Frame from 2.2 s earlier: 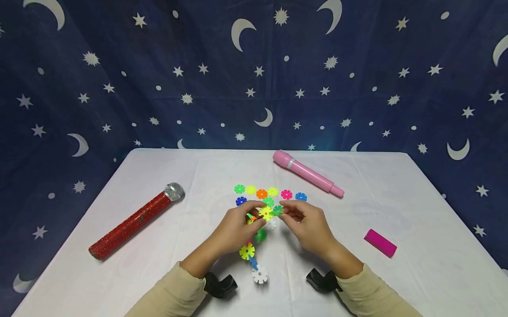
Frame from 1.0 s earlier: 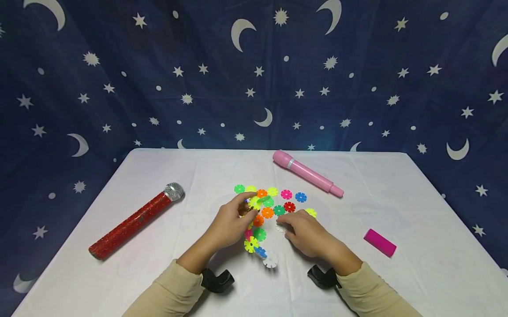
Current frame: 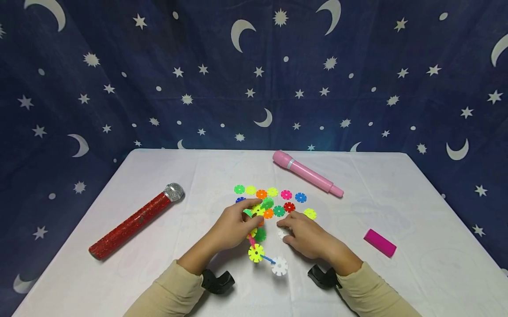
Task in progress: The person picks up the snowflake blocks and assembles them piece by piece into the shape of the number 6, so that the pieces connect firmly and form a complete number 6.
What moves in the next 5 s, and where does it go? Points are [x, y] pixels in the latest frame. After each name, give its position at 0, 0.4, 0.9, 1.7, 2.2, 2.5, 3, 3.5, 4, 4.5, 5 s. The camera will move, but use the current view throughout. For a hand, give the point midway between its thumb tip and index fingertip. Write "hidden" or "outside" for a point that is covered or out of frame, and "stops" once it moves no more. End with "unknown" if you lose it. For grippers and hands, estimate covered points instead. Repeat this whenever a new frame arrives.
multicolored snowflake block chain: [254, 239] [252, 241] [251, 242] [250, 243] [249, 243] [249, 243] [244, 233] stops
white snowflake block: [283, 232] [287, 236] [283, 209] [282, 210] [282, 210] [281, 210] [272, 200] stops
light green snowflake block: [260, 234] [260, 234] [260, 234] [260, 234] [260, 234] [260, 234] [260, 234] [259, 235] [262, 234] [267, 233] [273, 234]
right hand: [282, 235] [285, 240] [287, 209] [285, 209] [285, 209] [284, 210] [278, 216] [267, 245] [269, 244] [272, 247] [274, 241]

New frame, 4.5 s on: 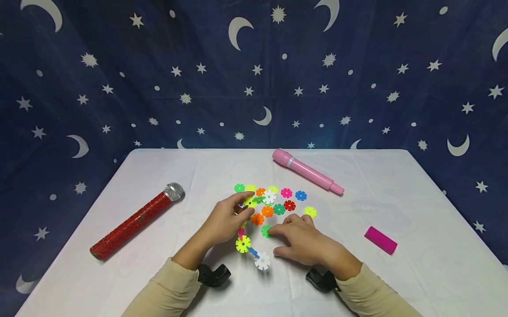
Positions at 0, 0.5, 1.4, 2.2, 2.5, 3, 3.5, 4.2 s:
multicolored snowflake block chain: [244, 231] [243, 231] [245, 235] [247, 240] [246, 240] [242, 247] [241, 245] [239, 240]
white snowflake block: [269, 196] [269, 197] [269, 200] [267, 202] [266, 204] [265, 210] [262, 210] [255, 203]
light green snowflake block: [267, 232] [273, 233] [284, 205] [280, 206] [278, 208] [274, 213] [271, 215] hidden
left hand: [256, 204] [256, 205] [257, 209] [265, 208] [264, 207] [265, 212] [263, 211] [259, 203]
right hand: [272, 246] [275, 239] [286, 210] [284, 211] [283, 214] [279, 218] [278, 217] [280, 227]

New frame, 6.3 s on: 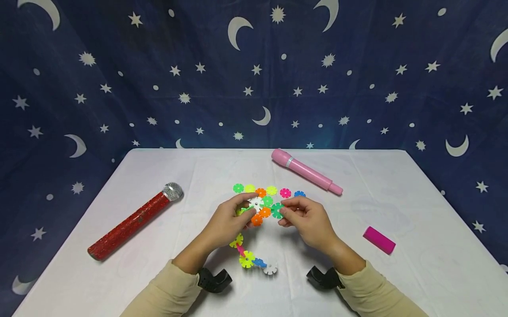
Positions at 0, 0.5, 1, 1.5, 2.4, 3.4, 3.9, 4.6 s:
multicolored snowflake block chain: [238, 240] [237, 241] [238, 232] [237, 224] [250, 225] [250, 234] [250, 233] [250, 238]
white snowflake block: [256, 203] [257, 205] [245, 192] [232, 183] [244, 201] hidden hidden hidden
light green snowflake block: hidden hidden [256, 192] [240, 178] [254, 199] hidden hidden hidden
dark green snowflake block: [278, 210] [276, 212] [266, 190] [251, 174] [262, 194] [252, 203] stops
yellow snowflake block: [312, 210] [312, 210] [312, 210] [312, 210] hidden hidden [307, 211] [295, 201]
left hand: [260, 204] [259, 206] [248, 191] [235, 182] [250, 202] [256, 203] stops
right hand: [282, 211] [280, 213] [275, 215] [274, 223] [288, 203] [291, 203] [300, 208] [298, 204]

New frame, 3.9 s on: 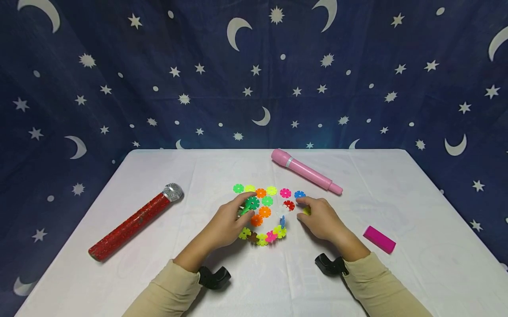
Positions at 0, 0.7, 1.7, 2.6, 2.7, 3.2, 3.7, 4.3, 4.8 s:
multicolored snowflake block chain: [250, 233] [250, 238] [252, 243] [252, 243] [252, 243] [254, 246] [253, 243] [250, 223] [253, 229]
dark green snowflake block: [252, 203] [254, 205] [259, 209] [262, 211] [262, 211] [262, 211] [262, 209] [239, 188] [249, 201]
yellow snowflake block: [307, 210] [295, 201] [273, 210] [273, 212] [273, 213] [273, 212] [274, 211] [251, 187] [261, 201]
left hand: [257, 204] [259, 205] [265, 210] [268, 211] [268, 211] [270, 211] [268, 209] [245, 187] [256, 203]
right hand: [300, 208] [297, 204] [279, 213] [277, 215] [277, 216] [278, 216] [278, 211] [286, 201] [282, 207]

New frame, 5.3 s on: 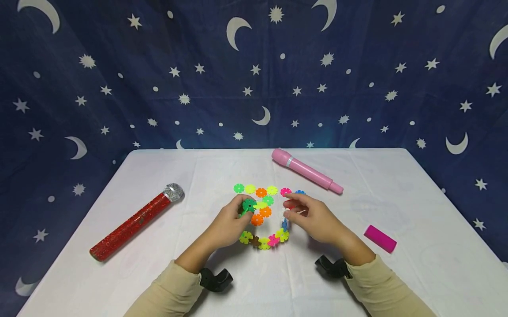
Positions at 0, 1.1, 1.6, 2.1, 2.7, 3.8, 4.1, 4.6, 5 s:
dark green snowflake block: [249, 206] [251, 208] [253, 211] [254, 212] [253, 216] [240, 210] stops
yellow snowflake block: [260, 205] [263, 208] [265, 211] [266, 212] [265, 216] [251, 210] stops
red snowflake block: [290, 207] [299, 214] [285, 202] [278, 213] [276, 215] [261, 208] [261, 210] stops
orange snowflake block: [265, 212] [265, 212] [265, 212] [265, 212] [265, 212] [265, 212] [268, 213] [274, 214] [287, 196]
left hand: [255, 210] [264, 210] [266, 212] [268, 214] [269, 218] [254, 212] stops
right hand: [286, 205] [296, 216] [292, 206] [284, 215] [281, 218] [282, 209] [269, 215] [280, 216] [286, 201]

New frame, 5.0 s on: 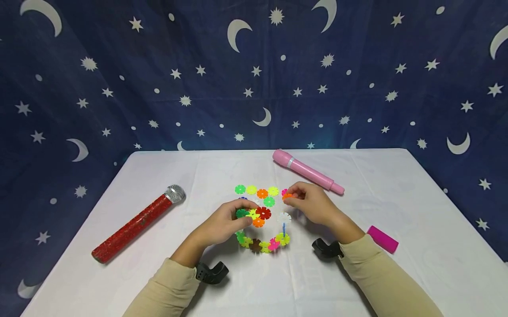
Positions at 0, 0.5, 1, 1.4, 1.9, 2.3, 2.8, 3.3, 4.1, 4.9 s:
multicolored snowflake block chain: [253, 243] [254, 244] [254, 244] [254, 244] [255, 244] [256, 244] [259, 245] [256, 233] [258, 234] [263, 224]
dark green snowflake block: [242, 213] [243, 213] [243, 213] [244, 214] [246, 214] [246, 212] [247, 211] [239, 201] stops
yellow snowflake block: [253, 214] [254, 214] [254, 214] [256, 214] [258, 214] [258, 211] [258, 210] [248, 197] stops
red snowflake block: [264, 213] [264, 213] [265, 212] [266, 212] [268, 211] [267, 208] [267, 206] [256, 192] [256, 192] [253, 189]
orange snowflake block: [289, 197] [287, 200] [280, 209] [281, 213] [284, 211] [279, 212] [278, 210] [269, 194] [269, 194] [264, 191]
left hand: [257, 216] [257, 215] [258, 215] [260, 216] [261, 215] [261, 213] [261, 212] [250, 198] stops
right hand: [287, 201] [286, 199] [281, 213] [282, 217] [284, 216] [280, 216] [279, 211] [289, 215] [288, 207] [288, 199]

